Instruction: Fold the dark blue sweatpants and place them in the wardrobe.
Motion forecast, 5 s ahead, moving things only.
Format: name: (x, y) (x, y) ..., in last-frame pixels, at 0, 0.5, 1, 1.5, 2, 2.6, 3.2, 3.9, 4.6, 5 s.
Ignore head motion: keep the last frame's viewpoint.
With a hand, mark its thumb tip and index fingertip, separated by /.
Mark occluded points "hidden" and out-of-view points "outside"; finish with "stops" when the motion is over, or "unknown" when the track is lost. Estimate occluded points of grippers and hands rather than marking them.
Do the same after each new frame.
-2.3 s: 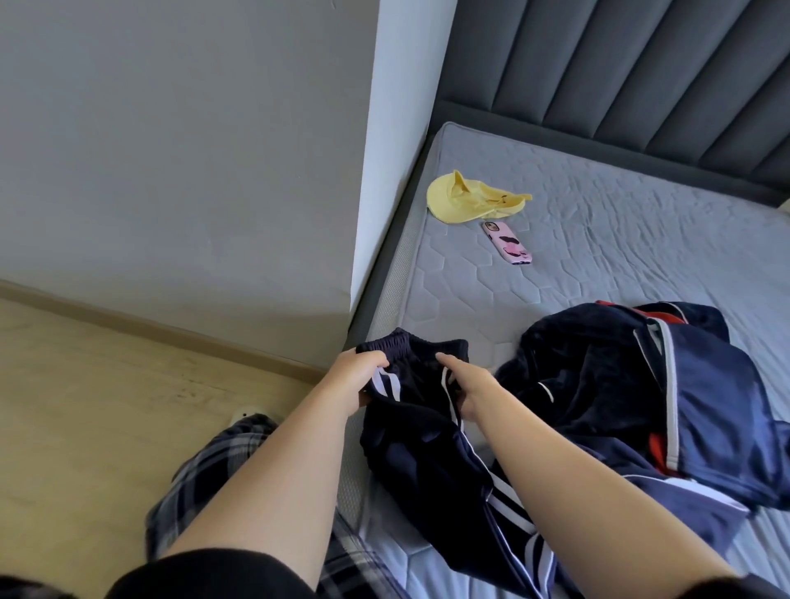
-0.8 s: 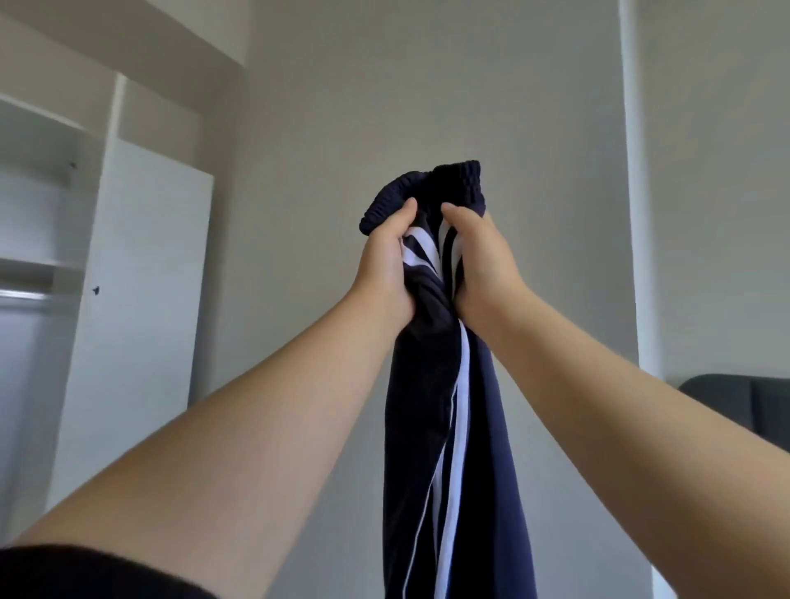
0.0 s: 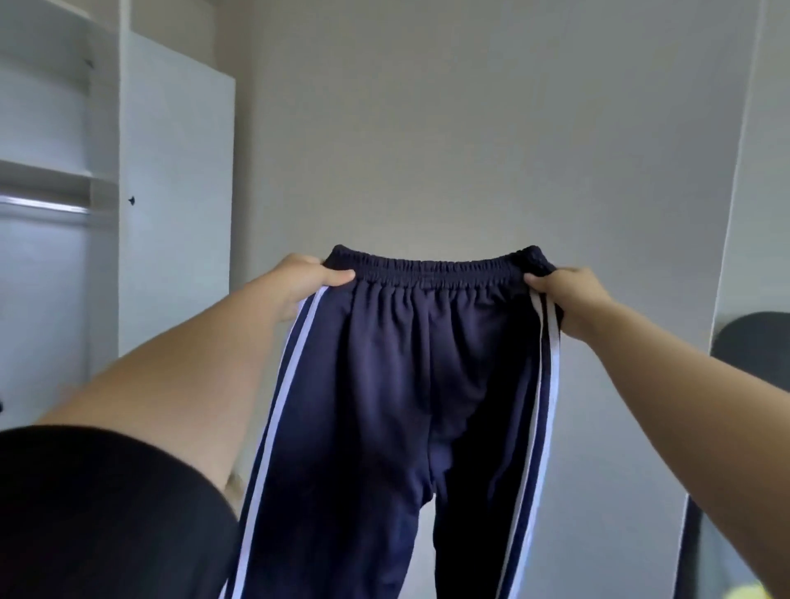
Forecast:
dark blue sweatpants with white stripes: (413, 451) (410, 466) (427, 462) (437, 465) (493, 447) outside outside outside outside outside
left hand: (354, 285)/(342, 285) (388, 278)/(366, 279) (422, 268)/(445, 302) (428, 311)/(433, 325) (501, 266)/(489, 274) outside outside outside outside outside
right hand: (525, 284)/(522, 285) (487, 281)/(503, 292) (435, 326)/(438, 301) (496, 318)/(480, 307) (551, 269)/(545, 280) outside outside outside unknown

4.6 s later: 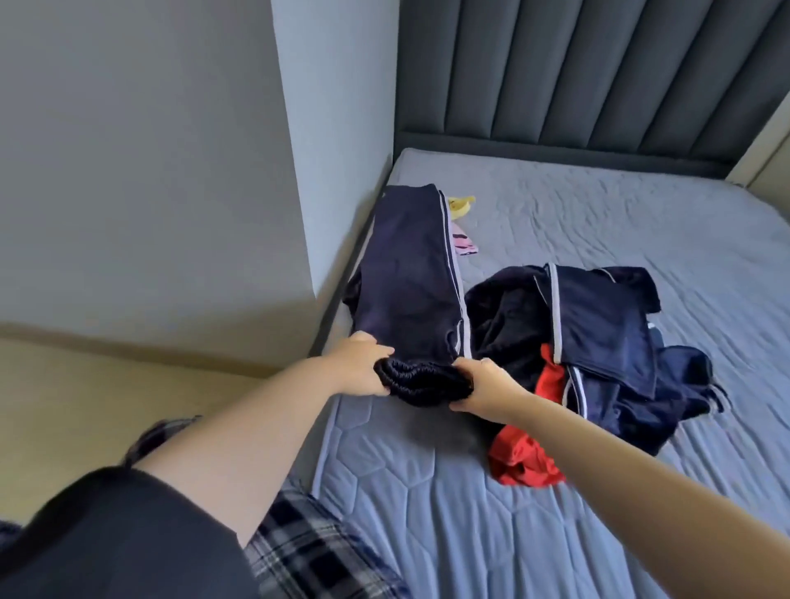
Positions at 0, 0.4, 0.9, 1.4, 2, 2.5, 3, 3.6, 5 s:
dark blue sweatpants with white stripes: (410, 290) (392, 342) (389, 303) (389, 303) (386, 302) (388, 306) (385, 303) (386, 306) (379, 316)
left hand: (393, 389)/(384, 376) (368, 454)/(370, 461) (370, 335)/(360, 344) (348, 348)/(343, 358) (355, 354)/(354, 359) (375, 362)/(376, 338) (376, 358)/(379, 327) (352, 394)/(380, 363) (365, 336)/(371, 311)
right hand: (453, 409)/(450, 384) (443, 471)/(440, 464) (430, 305)/(422, 325) (441, 367)/(439, 373) (428, 359)/(430, 355) (406, 353)/(411, 326) (401, 355)/(412, 322) (422, 410)/(402, 367) (402, 333)/(399, 311)

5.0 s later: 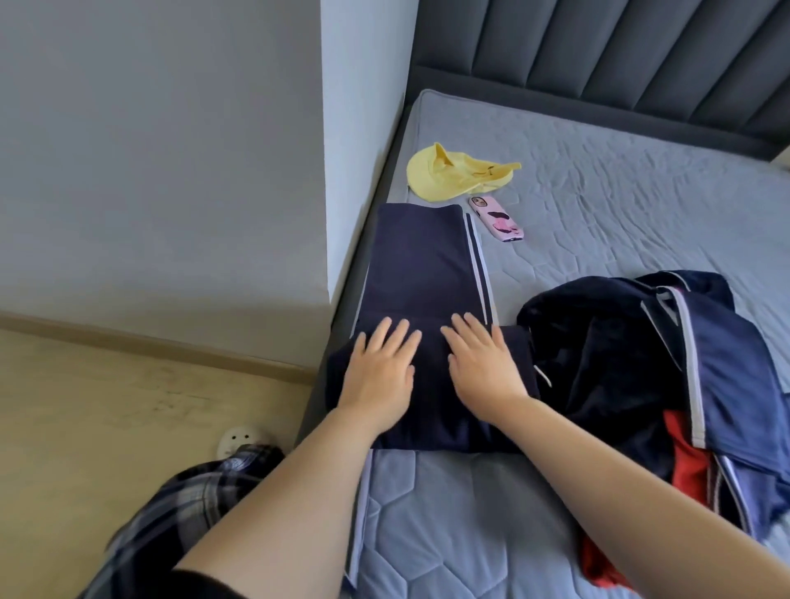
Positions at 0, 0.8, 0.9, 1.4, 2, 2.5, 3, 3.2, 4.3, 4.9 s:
dark blue sweatpants with white stripes: (426, 333) (425, 338) (426, 339) (426, 342) (433, 399) (422, 372) (419, 373) (421, 370) (426, 427) (421, 425)
left hand: (410, 364)/(416, 327) (401, 382)/(398, 350) (402, 383)/(398, 350) (392, 392)/(397, 367) (367, 355)/(357, 401) (375, 391)/(367, 379) (378, 357)/(370, 308) (404, 381)/(405, 343) (403, 382)/(399, 444) (382, 374)/(355, 367)
right hand: (454, 357)/(449, 325) (434, 384)/(432, 348) (429, 431)/(433, 377) (456, 425)/(438, 406) (479, 422)/(461, 418) (455, 333)/(453, 334) (443, 391)/(446, 357) (441, 388)/(443, 354) (483, 456)/(476, 448) (427, 358)/(428, 338)

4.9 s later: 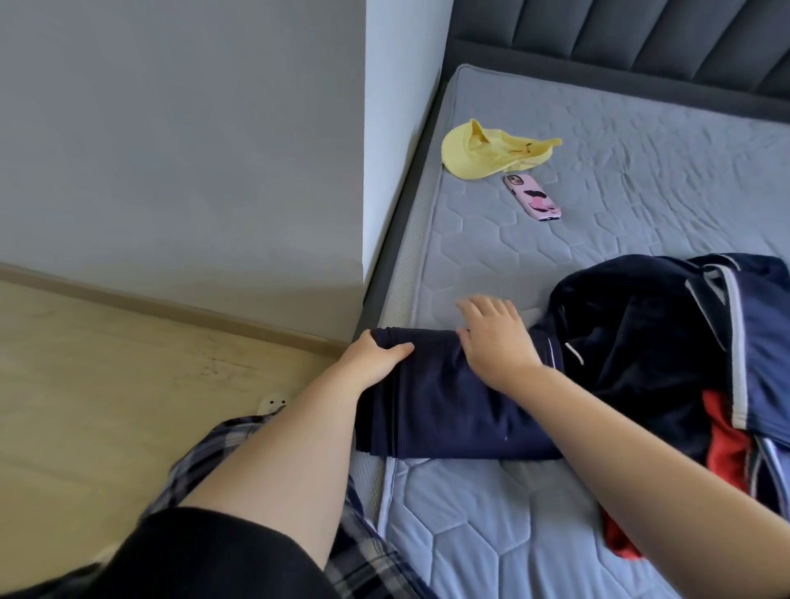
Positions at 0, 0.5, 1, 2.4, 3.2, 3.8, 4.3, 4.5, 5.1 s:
dark blue sweatpants with white stripes: (451, 395) (468, 387) (470, 392) (312, 252) outside hidden hidden hidden hidden
left hand: (414, 344)/(388, 339) (446, 353)/(458, 334) (452, 385)/(462, 350) (288, 216)/(341, 209) outside unknown
right hand: (458, 332)/(460, 313) (529, 367)/(520, 357) (557, 469)/(567, 433) (291, 184)/(309, 218) outside unknown

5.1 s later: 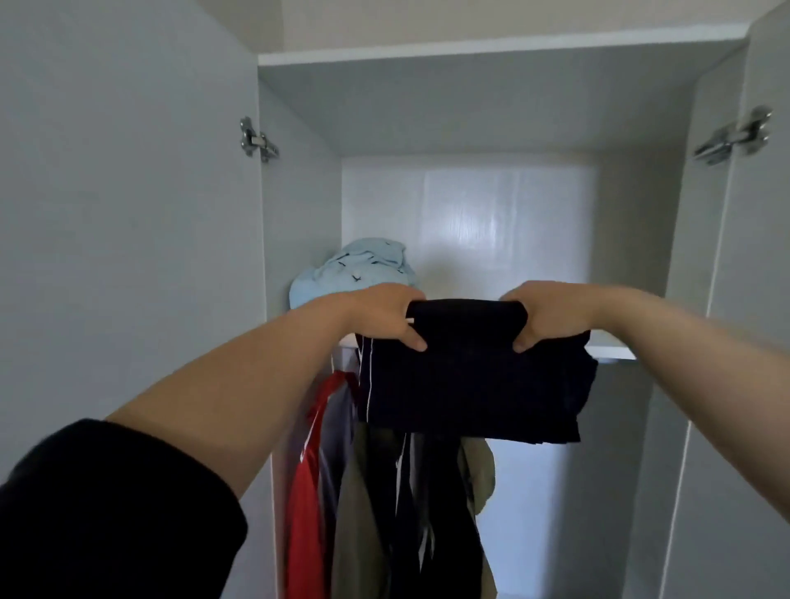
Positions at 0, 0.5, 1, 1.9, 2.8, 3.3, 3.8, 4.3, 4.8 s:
dark blue sweatpants with white stripes: (472, 373) (486, 304) (473, 291) (463, 282) (442, 287) hidden hidden hidden hidden
left hand: (426, 349)/(421, 327) (455, 315)/(464, 292) (445, 300)/(451, 285) (453, 291)/(449, 273) (595, 362)/(604, 301) unknown
right hand: (513, 351)/(502, 336) (524, 324)/(519, 309) (494, 305)/(490, 291) (485, 292)/(478, 275) (695, 376)/(700, 330) unknown

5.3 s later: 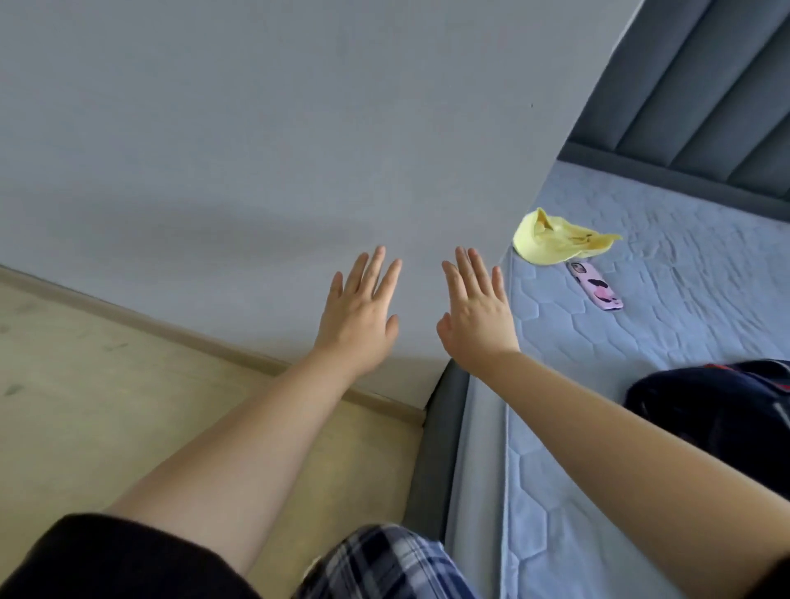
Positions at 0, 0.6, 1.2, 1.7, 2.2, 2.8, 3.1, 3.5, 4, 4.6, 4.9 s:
navy velvet garment with white piping: (716, 420) (716, 420) (679, 459) (649, 481) (624, 460) (646, 463) (654, 504) (649, 513) (661, 523) outside outside
navy track pants with gray-trimmed cuffs: outside outside outside outside outside outside outside outside (775, 498) (712, 466) (723, 465)
left hand: (395, 310)/(393, 254) (590, 501)/(576, 438) (564, 490)/(554, 466) (584, 484)/(582, 468) (547, 491)/(564, 467) (517, 433)/(550, 427) (558, 461)/(567, 473) (579, 509)/(546, 444) (581, 516)/(548, 457) (517, 440)/(539, 445) (561, 431)/(588, 441)
right hand: (451, 314)/(449, 260) (656, 518)/(661, 479) (652, 513)/(640, 502) (705, 482)/(787, 450) (624, 511)/(632, 445) (613, 514)/(608, 486) (645, 492)/(692, 415) (662, 467)/(668, 435) (710, 474)/(711, 469) (596, 509)/(594, 437) (615, 445)/(617, 450)

